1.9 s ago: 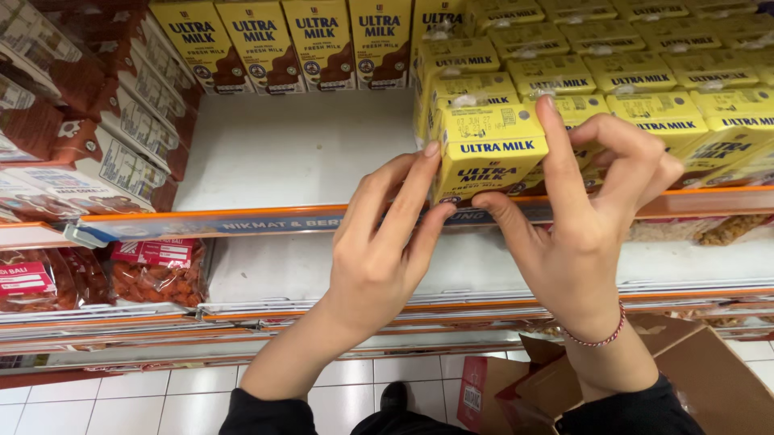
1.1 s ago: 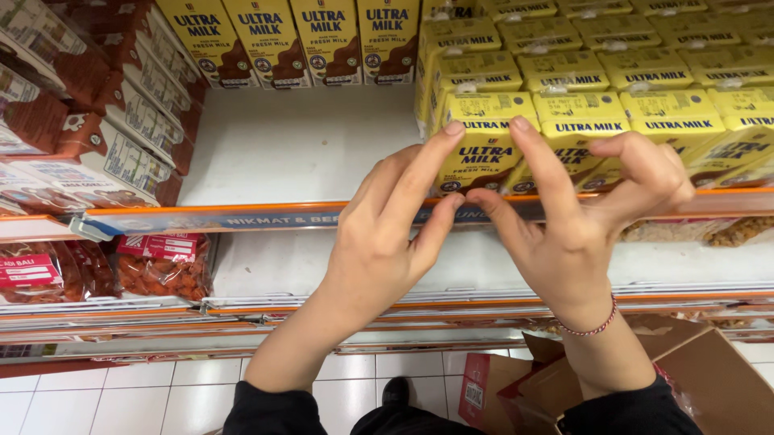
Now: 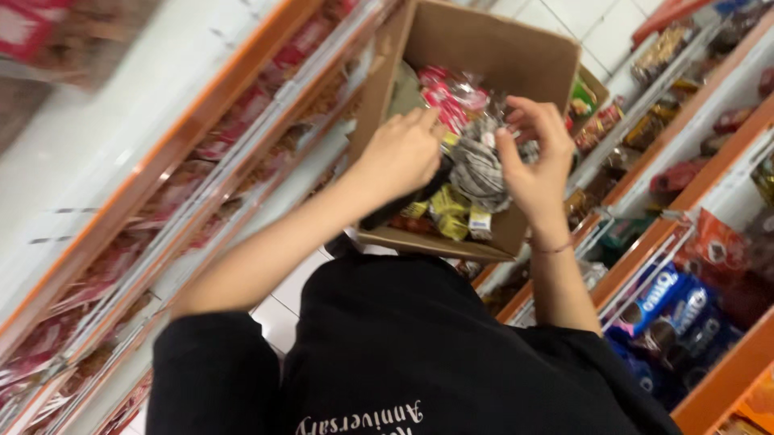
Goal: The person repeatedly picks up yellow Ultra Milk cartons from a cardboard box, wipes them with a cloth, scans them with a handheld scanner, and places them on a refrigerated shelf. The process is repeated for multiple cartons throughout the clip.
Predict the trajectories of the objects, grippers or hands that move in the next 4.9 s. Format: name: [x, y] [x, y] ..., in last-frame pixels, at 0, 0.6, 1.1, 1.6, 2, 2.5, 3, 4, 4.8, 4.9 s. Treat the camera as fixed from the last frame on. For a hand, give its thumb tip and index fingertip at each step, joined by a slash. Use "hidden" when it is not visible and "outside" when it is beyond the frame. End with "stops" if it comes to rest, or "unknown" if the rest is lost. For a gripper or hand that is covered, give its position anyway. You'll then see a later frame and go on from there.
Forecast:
yellow Ultra Milk carton: hidden hidden [513, 111] [520, 131] [507, 133] [549, 124] [557, 153] [544, 155] [517, 174] [525, 173]
olive green cloth: [405, 91] [405, 91] [405, 91] [382, 68] [495, 95] [578, 108] [552, 91] [730, 63] outside outside
left hand: [431, 151]/[434, 135] [432, 142]/[431, 121] [482, 112]/[480, 122] [397, 95]/[405, 67] [460, 108]/[472, 69] [528, 169]/[558, 124] [494, 129]/[518, 79] [542, 150]/[553, 91] [543, 159]/[543, 97] [553, 161]/[552, 99]
right hand: [502, 131]/[509, 102] [498, 144]/[502, 123] [531, 128]/[501, 112] [548, 125]/[507, 116] [546, 121]/[501, 110] [562, 135]/[522, 111] [603, 151]/[575, 105] [565, 162]/[532, 140] [531, 168]/[514, 147] [536, 167]/[523, 144]

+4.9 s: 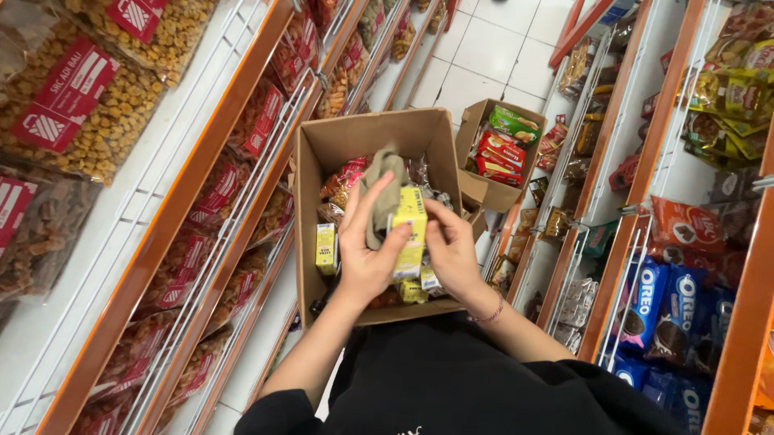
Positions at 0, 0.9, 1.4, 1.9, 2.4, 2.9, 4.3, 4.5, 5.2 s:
yellow Ultra Milk carton: [409, 232] [402, 231] [469, 177] [513, 192] [482, 187] [460, 192] [435, 216] [450, 200] [449, 159]
olive green cloth: [382, 187] [338, 200] [375, 198] [324, 243] stops
black and white checkered cloth: [323, 242] [323, 242] [323, 242] [431, 178] [453, 146] [422, 152] [361, 203] [376, 204] [383, 222]
left hand: [405, 224]/[385, 177] [368, 232]/[366, 198] [399, 223]/[397, 200] [430, 221]/[439, 171] [454, 231]/[437, 172] [443, 241]/[420, 217] [420, 250]/[396, 189] [419, 235]/[403, 193] [406, 245]/[398, 229]
right hand: [426, 220]/[415, 201] [411, 231]/[400, 174] [494, 162]/[460, 154] [526, 189]/[502, 177] [486, 201]/[490, 167] [463, 203]/[463, 163] [446, 218]/[433, 203] [452, 227]/[437, 192] [457, 168]/[449, 135]

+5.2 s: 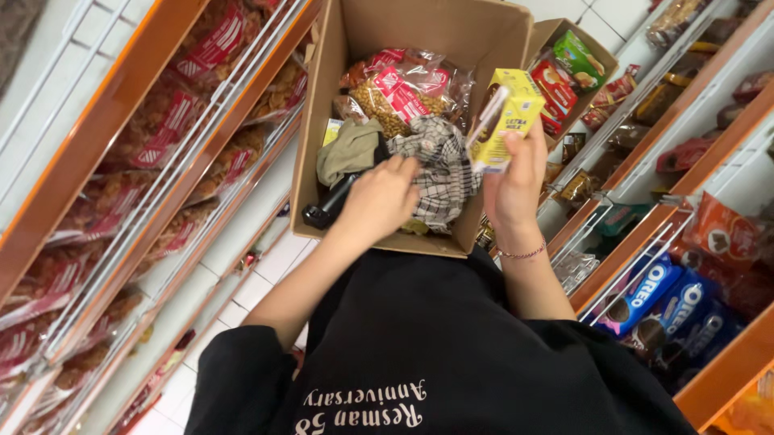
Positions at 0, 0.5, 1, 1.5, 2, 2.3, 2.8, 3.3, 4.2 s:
yellow Ultra Milk carton: [503, 118] [456, 126] [462, 112] [477, 108] [384, 171] [239, 193] outside hidden hidden
black and white checkered cloth: [437, 169] [467, 175] stops
black handheld barcode scanner: [339, 196] [358, 170] [398, 222] [383, 173] [398, 164] [408, 158] stops
left hand: [413, 193]/[411, 173] [363, 203]/[343, 159] [426, 259]/[404, 222] [394, 205]/[368, 164] [385, 225]/[338, 134] [240, 262]/[137, 184] unknown
right hand: [510, 132]/[514, 92] [459, 130]/[466, 94] [469, 115]/[471, 85] [483, 115]/[502, 91] [390, 176]/[406, 128] [285, 199]/[276, 130] outside unknown

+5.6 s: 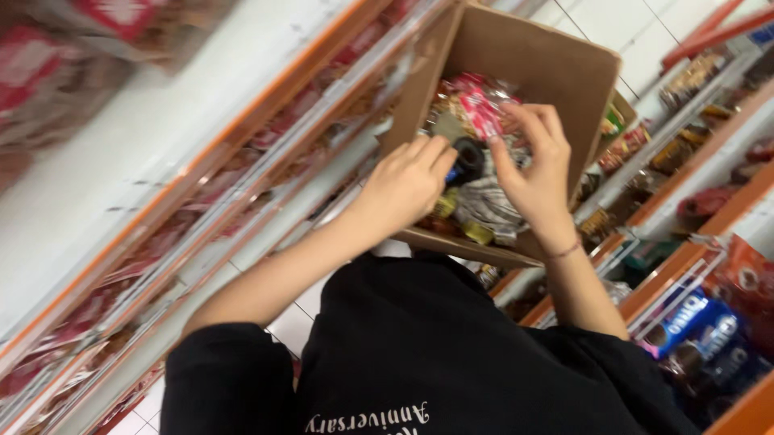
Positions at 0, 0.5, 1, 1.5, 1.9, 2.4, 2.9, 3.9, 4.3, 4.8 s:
yellow Ultra Milk carton: hidden hidden [479, 154] [556, 143] [549, 149] [544, 153] [630, 131] [576, 165] [613, 148] [622, 165]
olive green cloth: [447, 127] [447, 127] [439, 144] [429, 162] [422, 177] [549, 106] [598, 170] [558, 125] [597, 128] [590, 143]
left hand: [438, 174]/[444, 158] [431, 161]/[440, 128] [469, 172]/[478, 101] [433, 157]/[452, 124] [429, 165]/[432, 151] [541, 136]/[538, 75] [571, 221]/[599, 181] [547, 146]/[548, 102] [596, 169]/[592, 114] [577, 169]/[584, 133]
right hand: [496, 138]/[502, 107] [509, 150]/[513, 126] [479, 193]/[499, 117] [559, 135]/[538, 127] [554, 137]/[533, 128] [579, 132]/[542, 116] [685, 132]/[632, 107] [621, 151]/[596, 112] [591, 187]/[592, 126] [660, 182]/[639, 118]

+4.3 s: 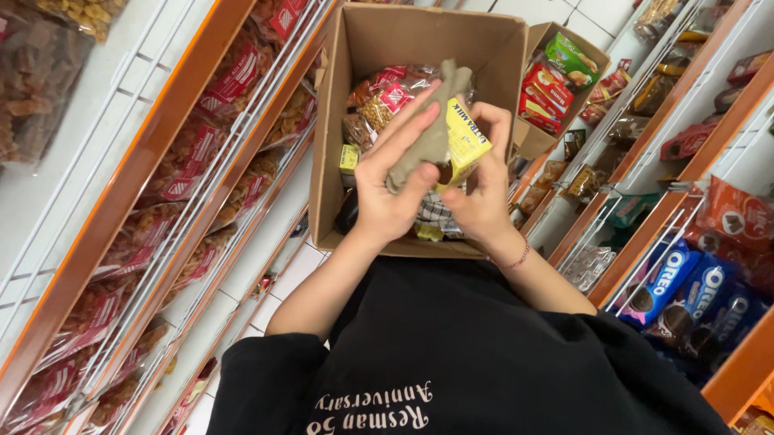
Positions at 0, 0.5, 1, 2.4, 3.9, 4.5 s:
yellow Ultra Milk carton: [463, 143] [490, 150] [546, 120] [483, 137] [484, 154] [517, 112]
olive green cloth: [429, 133] [442, 140] [431, 110] [376, 124] stops
black and white checkered cloth: [438, 213] [438, 213] [438, 213] [449, 135] [444, 145] [428, 152]
left hand: [445, 170]/[432, 114] [443, 166]/[446, 126] [443, 125]/[439, 93] [457, 196]/[450, 141] [450, 169]/[443, 112] [434, 200]/[453, 144]
right hand: [443, 190]/[448, 119] [517, 166]/[503, 97] [588, 116]/[571, 70] [475, 146]/[468, 105] [472, 193]/[469, 132] [534, 119]/[514, 87]

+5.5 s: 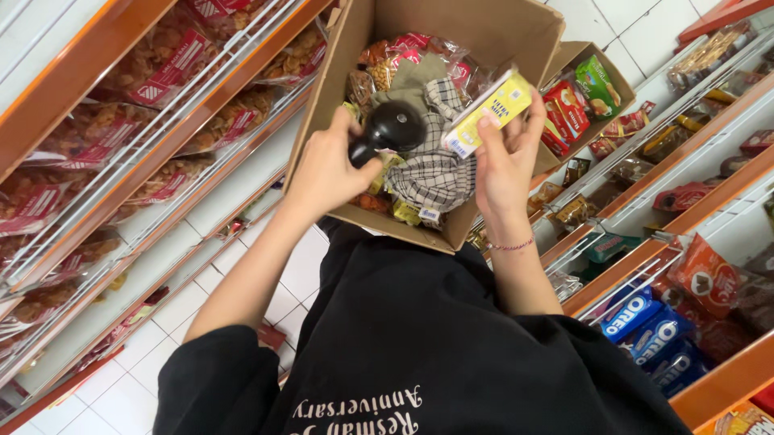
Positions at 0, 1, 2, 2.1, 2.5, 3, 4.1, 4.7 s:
yellow Ultra Milk carton: [487, 114] [489, 109] outside hidden hidden hidden hidden hidden
black handheld barcode scanner: [387, 130] [390, 137] [331, 199] stops
left hand: [378, 164]/[358, 138] [406, 170]/[389, 136] unknown
right hand: [486, 120]/[528, 85] [483, 118]/[532, 88] outside unknown

